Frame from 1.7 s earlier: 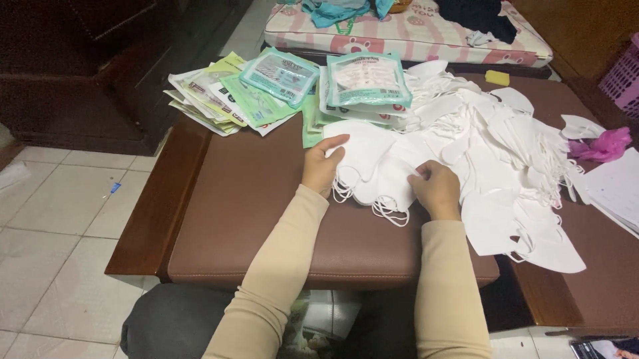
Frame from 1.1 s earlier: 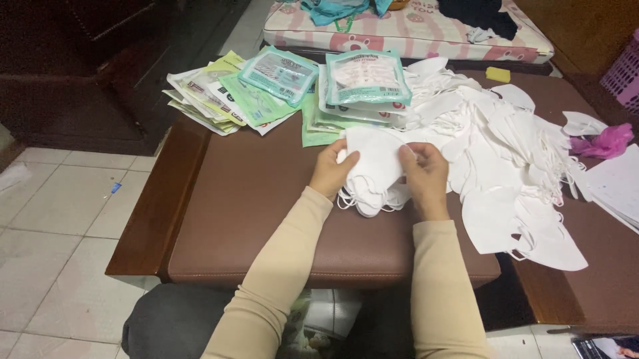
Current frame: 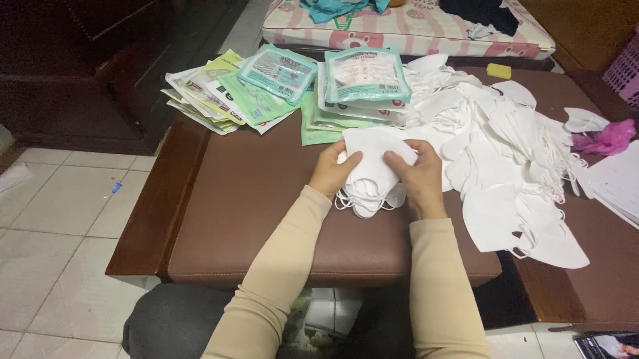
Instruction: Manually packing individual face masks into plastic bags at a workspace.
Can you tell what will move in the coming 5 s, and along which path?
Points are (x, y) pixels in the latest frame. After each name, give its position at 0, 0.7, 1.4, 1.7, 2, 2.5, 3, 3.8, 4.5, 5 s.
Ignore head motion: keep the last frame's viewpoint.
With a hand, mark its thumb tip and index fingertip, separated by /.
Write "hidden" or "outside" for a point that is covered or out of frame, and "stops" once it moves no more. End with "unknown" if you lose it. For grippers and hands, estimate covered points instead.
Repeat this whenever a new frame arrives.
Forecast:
stack of white face masks: (374, 165) (348, 149) (364, 164) (349, 148) (345, 144) (346, 151) (358, 155) (352, 155) (341, 144) (337, 142)
white face mask: hidden (400, 166) (373, 156) hidden hidden hidden hidden hidden hidden hidden
white face mask: hidden hidden hidden (394, 163) (399, 162) (404, 138) (362, 148) hidden hidden hidden
white face mask: hidden hidden hidden hidden hidden hidden (400, 172) (402, 150) (343, 139) hidden
white face mask: hidden hidden hidden hidden hidden hidden hidden hidden (386, 164) (438, 130)
left hand: (365, 153)/(362, 143) (334, 143)/(337, 132) (359, 148)/(355, 140) (335, 140)/(322, 117) (331, 140)/(333, 128) (340, 141)/(343, 131) (345, 145)/(323, 111) (348, 135)/(351, 135) (328, 130)/(329, 134) (326, 129)/(326, 133)
right hand: (387, 153)/(402, 143) (429, 158)/(429, 154) (403, 148)/(404, 142) (404, 167)/(424, 152) (418, 166)/(439, 146) (438, 144)/(440, 140) (418, 146)/(424, 140) (427, 143)/(428, 139) (398, 161)/(406, 149) (464, 144)/(476, 137)

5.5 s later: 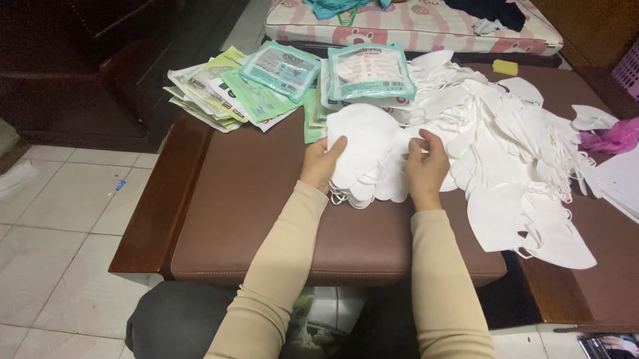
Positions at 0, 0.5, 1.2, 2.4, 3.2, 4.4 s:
stack of white face masks: (359, 150) (351, 145) (378, 156) (338, 133) (355, 148) (353, 148)
white face mask: (394, 166) (396, 162) (384, 143) hidden hidden hidden
white face mask: hidden hidden hidden (393, 160) (441, 127) (354, 143)
white face mask: hidden hidden hidden hidden (396, 169) (403, 154)
left hand: (347, 135)/(345, 139) (338, 132)/(335, 133) (357, 134)/(363, 142) (322, 122)/(323, 126) (343, 138)/(311, 101) (343, 135)/(341, 136)
right hand: (414, 142)/(421, 131) (413, 150)/(416, 147) (420, 142)/(423, 139) (392, 166)/(421, 147) (471, 135)/(475, 132) (428, 147)/(434, 143)

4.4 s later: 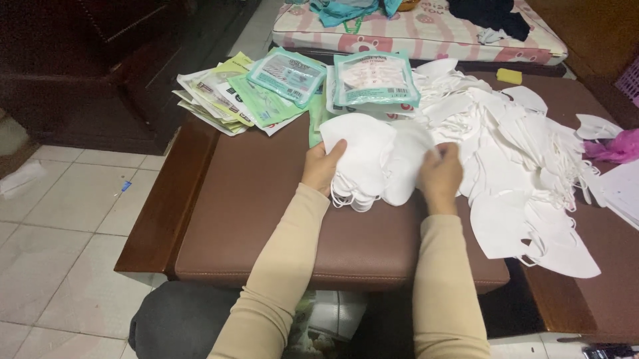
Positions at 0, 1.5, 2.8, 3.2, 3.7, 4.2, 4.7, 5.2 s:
stack of white face masks: (357, 153) (371, 163) (355, 147) (388, 167) (384, 164) (351, 139) (360, 144) (363, 153)
white face mask: (407, 160) (389, 162) hidden hidden hidden hidden hidden hidden
small bunch of white face masks: hidden hidden (443, 143) (410, 151) (408, 146) hidden hidden hidden
white face mask: hidden hidden hidden hidden hidden (392, 177) (399, 175) (423, 143)
left hand: (348, 139)/(346, 141) (358, 141)/(362, 144) (344, 137)/(340, 138) (384, 146)/(381, 151) (371, 141)/(372, 138) (340, 139)/(303, 105) (346, 147)/(349, 133) (350, 130)/(357, 139)
right hand: (432, 153)/(438, 149) (422, 147)/(427, 145) (454, 143)/(455, 141) (437, 156)/(433, 162) (425, 152)/(426, 154) (403, 162)/(424, 156) (419, 167)/(420, 160) (455, 146)/(462, 137)

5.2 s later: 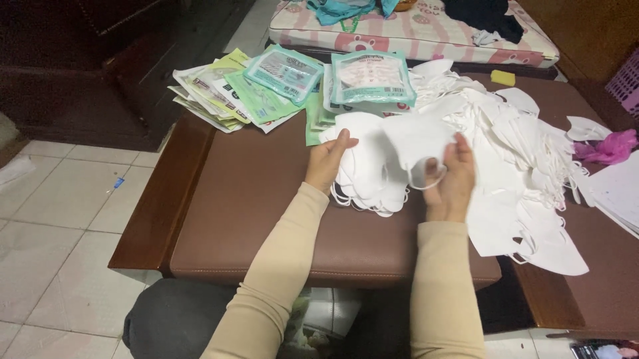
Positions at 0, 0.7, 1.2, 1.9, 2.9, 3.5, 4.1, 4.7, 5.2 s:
stack of white face masks: (359, 152) (354, 145) (362, 157) (359, 158) (360, 158) (371, 166) (351, 149) (366, 168) (363, 158)
white face mask: (419, 143) (355, 139) hidden hidden hidden hidden hidden hidden hidden
white face mask: hidden (392, 174) (431, 145) (360, 151) hidden hidden hidden hidden hidden
white face mask: hidden hidden hidden (395, 174) (414, 158) (378, 154) hidden hidden hidden
white face mask: hidden hidden hidden hidden hidden hidden (388, 177) (393, 151) (365, 148)
left hand: (347, 129)/(354, 138) (343, 143)/(313, 104) (353, 155)/(359, 144) (350, 139)/(349, 143) (352, 142)/(351, 144) (367, 144)/(365, 150) (341, 131)/(339, 133) (362, 140)/(362, 146) (359, 140)/(352, 138)
right hand: (450, 146)/(457, 137) (395, 173)/(424, 157) (453, 141)/(458, 139) (391, 172)/(417, 156) (449, 150)/(452, 148) (410, 150)/(414, 148) (389, 172)/(404, 160) (417, 145)/(429, 145) (389, 171)/(406, 158)

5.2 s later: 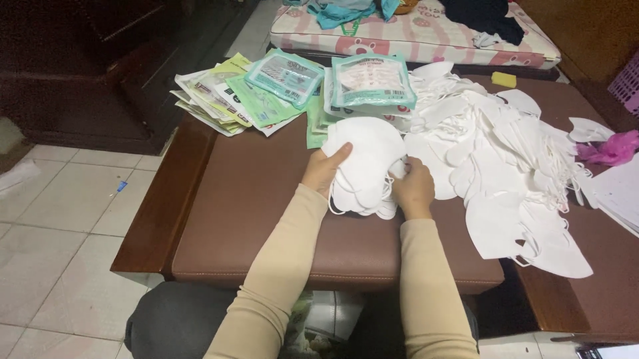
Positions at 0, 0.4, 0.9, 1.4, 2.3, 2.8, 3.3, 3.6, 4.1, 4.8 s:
stack of white face masks: (363, 162) (354, 157) (364, 169) (357, 158) (359, 157) (349, 152) (363, 166) (358, 156) (349, 152) (350, 153)
white face mask: (391, 185) (407, 160) (366, 153) hidden hidden hidden hidden hidden hidden hidden
white face mask: hidden hidden hidden (390, 182) (363, 144) hidden hidden hidden hidden hidden
white face mask: hidden hidden hidden hidden hidden (404, 154) (367, 152) hidden hidden hidden
white face mask: hidden hidden hidden hidden hidden hidden hidden (391, 184) (423, 151) (351, 140)
left hand: (358, 144)/(352, 142) (349, 139)/(343, 139) (367, 149)/(359, 149) (352, 143)/(345, 140) (350, 140)/(342, 138) (340, 135)/(331, 134) (364, 149)/(354, 145) (350, 141)/(341, 139) (342, 137)/(332, 137) (341, 136)/(335, 137)
right hand: (390, 174)/(407, 161) (417, 162)/(424, 158) (387, 156)/(397, 148) (393, 170)/(400, 165) (403, 157)/(417, 148) (427, 158)/(429, 152) (397, 155)/(402, 147) (390, 176)/(409, 165) (448, 157)/(450, 150) (387, 183)/(396, 166)

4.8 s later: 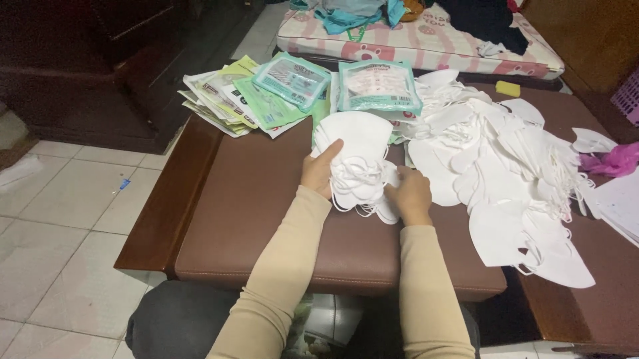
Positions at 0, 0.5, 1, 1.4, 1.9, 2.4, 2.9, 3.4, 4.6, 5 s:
stack of white face masks: (354, 156) (351, 153) (365, 168) (358, 161) (365, 164) (367, 175) (366, 167) (374, 176) (354, 167) (364, 176)
white face mask: (389, 187) (415, 150) (368, 155) hidden hidden hidden hidden hidden hidden hidden
white face mask: hidden hidden hidden (388, 193) (443, 154) (374, 166) (370, 160) hidden hidden hidden
white face mask: hidden hidden hidden hidden (392, 208) (392, 208) (392, 207) (392, 167) hidden hidden
white face mask: hidden hidden hidden hidden hidden hidden hidden hidden (420, 148) (365, 164)
left hand: (347, 138)/(341, 140) (343, 137)/(333, 136) (363, 151)/(356, 151) (353, 140)/(347, 142) (355, 153)/(346, 130) (360, 152)/(357, 154) (355, 146)/(352, 149) (363, 147)/(366, 156) (339, 153)/(347, 138) (365, 153)/(361, 150)
right hand: (390, 186)/(399, 170) (435, 162)/(437, 156) (391, 163)/(391, 154) (377, 182)/(397, 169) (454, 162)/(468, 150) (386, 160)/(393, 153) (389, 182)/(398, 175) (406, 161)/(419, 152) (440, 156)/(444, 154) (381, 162)/(383, 158)

